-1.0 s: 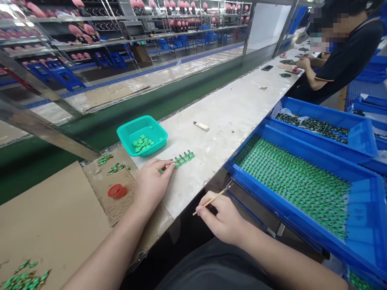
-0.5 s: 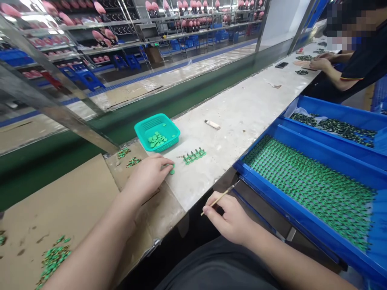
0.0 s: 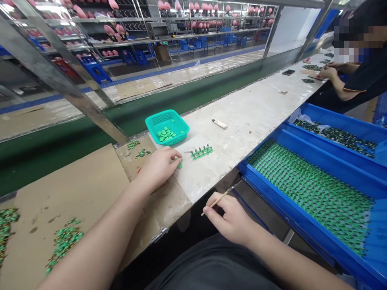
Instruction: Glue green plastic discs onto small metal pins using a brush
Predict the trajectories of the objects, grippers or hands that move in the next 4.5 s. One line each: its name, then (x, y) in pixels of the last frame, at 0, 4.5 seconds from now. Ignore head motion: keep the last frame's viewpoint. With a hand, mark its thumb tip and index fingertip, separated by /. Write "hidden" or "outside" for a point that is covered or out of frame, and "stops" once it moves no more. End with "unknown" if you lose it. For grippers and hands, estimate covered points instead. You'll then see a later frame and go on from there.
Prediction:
wooden-handled glue brush: (220, 198) (160, 194)
left hand: (182, 162)/(178, 158) (156, 234)/(161, 213)
right hand: (205, 208)/(208, 216) (154, 203)/(148, 204)

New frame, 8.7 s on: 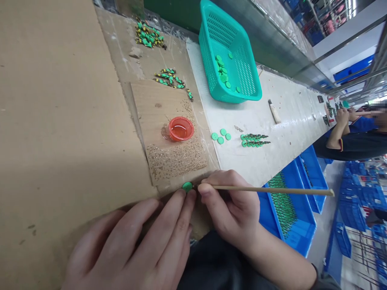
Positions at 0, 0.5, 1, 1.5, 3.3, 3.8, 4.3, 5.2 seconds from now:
wooden-handled glue brush: (266, 190) (267, 209) (269, 215) (289, 193) (236, 230) (278, 199) (265, 188) (248, 186)
green plastic disc: hidden hidden (187, 186) (187, 191) (173, 200) stops
right hand: (199, 190)/(200, 195) (195, 197)/(195, 198) (207, 200)/(203, 194) (235, 189)/(231, 192) (238, 205)/(231, 179) (268, 203)/(285, 194) (257, 205)/(252, 206) (232, 211)/(226, 213)

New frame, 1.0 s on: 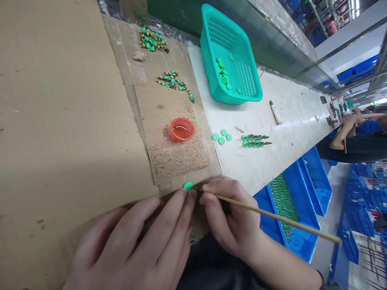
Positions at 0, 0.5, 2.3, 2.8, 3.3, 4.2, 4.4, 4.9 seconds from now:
wooden-handled glue brush: (269, 215) (289, 193) (235, 229) (277, 199) (265, 188) (248, 186) (230, 184) (228, 193)
green plastic disc: (188, 186) (188, 190) (174, 199) (174, 199) (174, 199) (174, 199) (176, 199) hidden
left hand: (182, 232)/(194, 202) (191, 230)/(197, 204) unknown
right hand: (207, 200)/(203, 193) (235, 188)/(231, 191) (238, 204)/(230, 178) (267, 203)/(284, 193) (257, 204)/(252, 206) (232, 210)/(226, 212) (212, 213)/(207, 218) (209, 223)/(202, 221)

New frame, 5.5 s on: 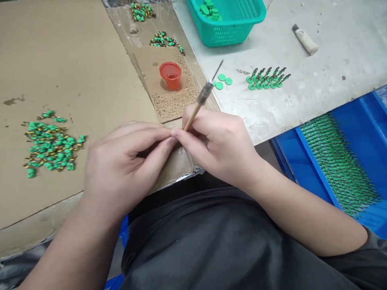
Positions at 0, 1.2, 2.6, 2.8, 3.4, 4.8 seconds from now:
wooden-handled glue brush: (199, 104) (201, 89) (237, 109) (239, 111) (234, 116) (330, 150)
green plastic disc: hidden (181, 139) (176, 147) (170, 160) (167, 196) (279, 90)
green and gold pin: hidden (178, 137) (168, 139) (154, 149) hidden (287, 87)
left hand: (172, 137)/(178, 138) (177, 140)/(174, 142) (165, 132)/(166, 135) (142, 144)/(155, 142) unknown
right hand: (175, 129)/(181, 141) (177, 118)/(188, 135) (213, 117)/(214, 128) (212, 120)/(214, 133) (210, 126)/(213, 139) (319, 151)/(310, 159)

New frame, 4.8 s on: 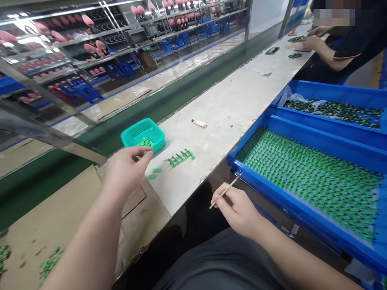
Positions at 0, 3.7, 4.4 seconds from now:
wooden-handled glue brush: (225, 191) (118, 225) (120, 226)
green plastic disc: (154, 176) (131, 225) (134, 225)
left hand: (158, 151)/(151, 155) (136, 255)/(131, 232) (136, 256)/(135, 235)
right hand: (214, 197)/(214, 205) (117, 227)/(117, 235) (120, 231)/(118, 237)

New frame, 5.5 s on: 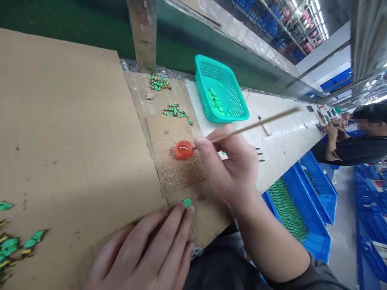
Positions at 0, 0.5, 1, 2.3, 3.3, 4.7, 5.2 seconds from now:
wooden-handled glue brush: (245, 129) (221, 121) (281, 162) (253, 214) (257, 206) (264, 231) (259, 192)
green plastic disc: (187, 203) hidden hidden (189, 202) (189, 231) (186, 218) (186, 218)
right hand: (197, 141)/(202, 155) (184, 136)/(194, 153) (205, 165)/(209, 176) (197, 211)/(202, 223) (231, 221)/(227, 209) (257, 213)/(248, 192) (251, 202)/(262, 193)

